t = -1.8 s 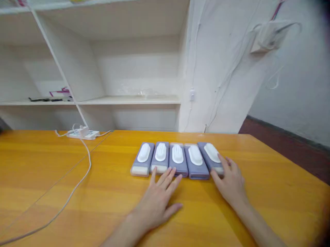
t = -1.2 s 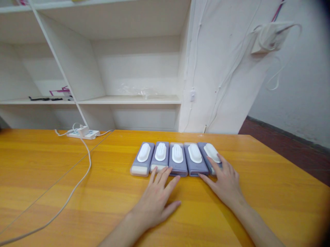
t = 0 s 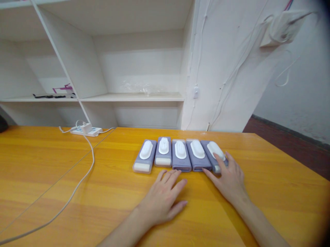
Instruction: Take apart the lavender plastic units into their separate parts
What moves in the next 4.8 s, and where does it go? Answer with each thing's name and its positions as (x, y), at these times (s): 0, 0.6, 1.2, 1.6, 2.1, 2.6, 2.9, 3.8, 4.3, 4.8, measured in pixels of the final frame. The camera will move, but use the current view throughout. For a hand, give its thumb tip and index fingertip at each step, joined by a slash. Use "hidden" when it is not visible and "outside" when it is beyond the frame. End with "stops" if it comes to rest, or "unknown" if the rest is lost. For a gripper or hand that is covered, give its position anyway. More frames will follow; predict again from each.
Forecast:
lavender brush unit: (214, 156) (214, 156) (218, 156) (205, 165) (184, 179) (185, 177) (186, 176) (187, 175) (178, 168) (177, 167)
clear plastic cap: hidden hidden (226, 169) (220, 174) (209, 183) (209, 179) (211, 178) (212, 175) (225, 164) (218, 168)
small white roller: hidden hidden (226, 168) (219, 174) (208, 182) (208, 176) (209, 175) (209, 173) (199, 167) (198, 164)
left hand: (186, 204)/(188, 183) (203, 202)/(201, 178) (210, 189)/(206, 169) (189, 196)/(178, 167) (172, 167)/(166, 167) (175, 170)/(167, 168) (176, 169)/(168, 169) (176, 166)/(171, 169) (167, 162)/(163, 164) (166, 161)/(162, 163)
right hand: (207, 167)/(215, 155) (206, 167)/(216, 153) (219, 162)/(232, 153) unknown

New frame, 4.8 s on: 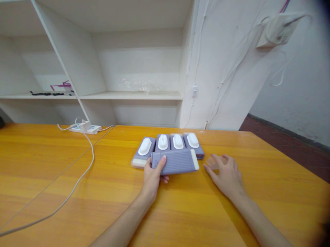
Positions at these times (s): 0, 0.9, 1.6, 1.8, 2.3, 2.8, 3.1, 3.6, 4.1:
lavender brush unit: (175, 163) (179, 164) (188, 170) (186, 173) (187, 174) (184, 174) stops
small white roller: (195, 160) (202, 165) (208, 170) (205, 172) (207, 173) (220, 164) (221, 156) (215, 161) (216, 161)
left hand: (165, 157)/(161, 159) (171, 163)/(164, 155) (176, 176)/(174, 164) (182, 179)/(178, 165) (186, 181)/(179, 166) (176, 176)/(179, 165) stops
right hand: (209, 164)/(213, 156) (206, 163)/(196, 167) (208, 171)/(199, 164) (205, 174)/(196, 166) (210, 169)/(197, 168) (227, 161)/(216, 160) (213, 158)/(223, 150) (210, 161)/(215, 154) (199, 174)/(199, 158)

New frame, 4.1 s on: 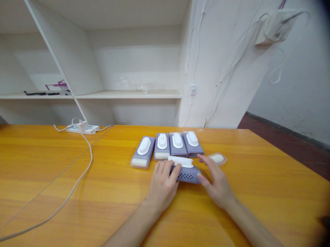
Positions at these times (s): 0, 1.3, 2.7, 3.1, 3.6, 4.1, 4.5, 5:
left hand: (175, 176)/(180, 166) (180, 188)/(176, 159) (180, 184)/(178, 162) (184, 190)/(178, 163) (185, 193)/(178, 161) stops
right hand: (199, 172)/(199, 156) (176, 171)/(174, 160) (176, 169)/(176, 160) (183, 174)/(180, 165) (188, 178)/(177, 164) (189, 183)/(178, 165) (185, 181)/(178, 169) (188, 182)/(177, 166)

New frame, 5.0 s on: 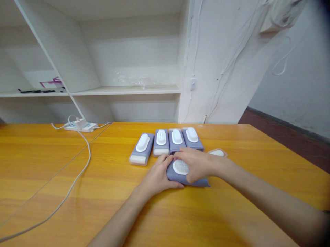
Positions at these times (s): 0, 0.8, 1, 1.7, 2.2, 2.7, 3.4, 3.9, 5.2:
lavender brush unit: (185, 172) (182, 166) (182, 166) (180, 166) (176, 160) (173, 160) (173, 158) (175, 158) (182, 168)
left hand: (183, 190)/(178, 158) (179, 180)/(174, 156) (179, 181)/(175, 157) (180, 182)/(174, 156) (166, 156)/(163, 156) (158, 151)/(158, 154) (163, 157)/(160, 154) (167, 162)/(161, 154) (176, 183)/(169, 158)
right hand: (187, 178)/(176, 163) (174, 163)/(181, 153) (175, 162)/(182, 151) (175, 162)/(184, 151) (196, 154)/(191, 148) (196, 154)/(193, 152) (195, 154)/(193, 152) (196, 156)/(193, 151) (197, 162)/(191, 153)

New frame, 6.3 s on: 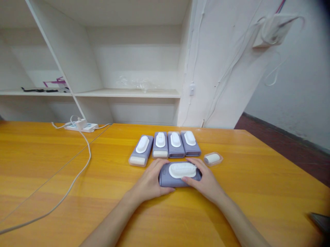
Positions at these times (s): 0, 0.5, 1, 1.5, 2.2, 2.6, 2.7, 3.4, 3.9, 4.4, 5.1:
lavender brush unit: (180, 174) (183, 170) (185, 169) (185, 168) (184, 168) (184, 167) (184, 167) (184, 168) (184, 167) (185, 168) (182, 169)
left hand: (173, 191)/(171, 163) (172, 182)/(175, 163) (173, 181)/(175, 164) (175, 182)/(175, 164) (176, 181)/(173, 162) (175, 179)/(171, 161) (175, 179)/(171, 161) (175, 179)/(171, 162) (178, 180)/(173, 162) (179, 183)/(171, 160) (181, 186)/(173, 160)
right hand: (184, 176)/(186, 159) (180, 175)/(193, 152) (176, 172)/(202, 151) (179, 169)/(196, 150) (176, 170)/(195, 151) (179, 170)/(197, 152) (178, 170)/(198, 152) (176, 169)/(196, 152) (178, 169)/(193, 155) (204, 157)/(199, 156) (200, 159)/(200, 155)

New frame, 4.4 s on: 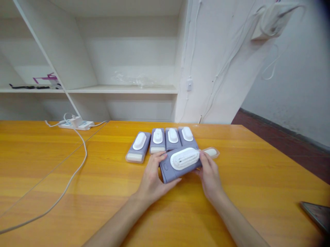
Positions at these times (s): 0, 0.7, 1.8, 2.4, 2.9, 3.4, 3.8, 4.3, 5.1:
lavender brush unit: (181, 163) (179, 164) (180, 171) (175, 167) (173, 161) (173, 159) (172, 158) (175, 163) (171, 162)
left hand: (176, 178)/(167, 156) (177, 180)/(170, 155) (184, 195)/(177, 157) (177, 186)/(171, 155) (182, 180)/(173, 156) (178, 176)/(171, 155) (176, 173)/(167, 151) (176, 178)/(168, 153) (178, 177)/(169, 152)
right hand: (201, 152)/(196, 151) (197, 154)/(197, 150) (196, 164)/(190, 145) (187, 166)/(185, 153) (182, 158)/(182, 147) (181, 154)/(180, 147) (183, 155)/(182, 146) (181, 157)/(180, 141) (175, 159)/(174, 142)

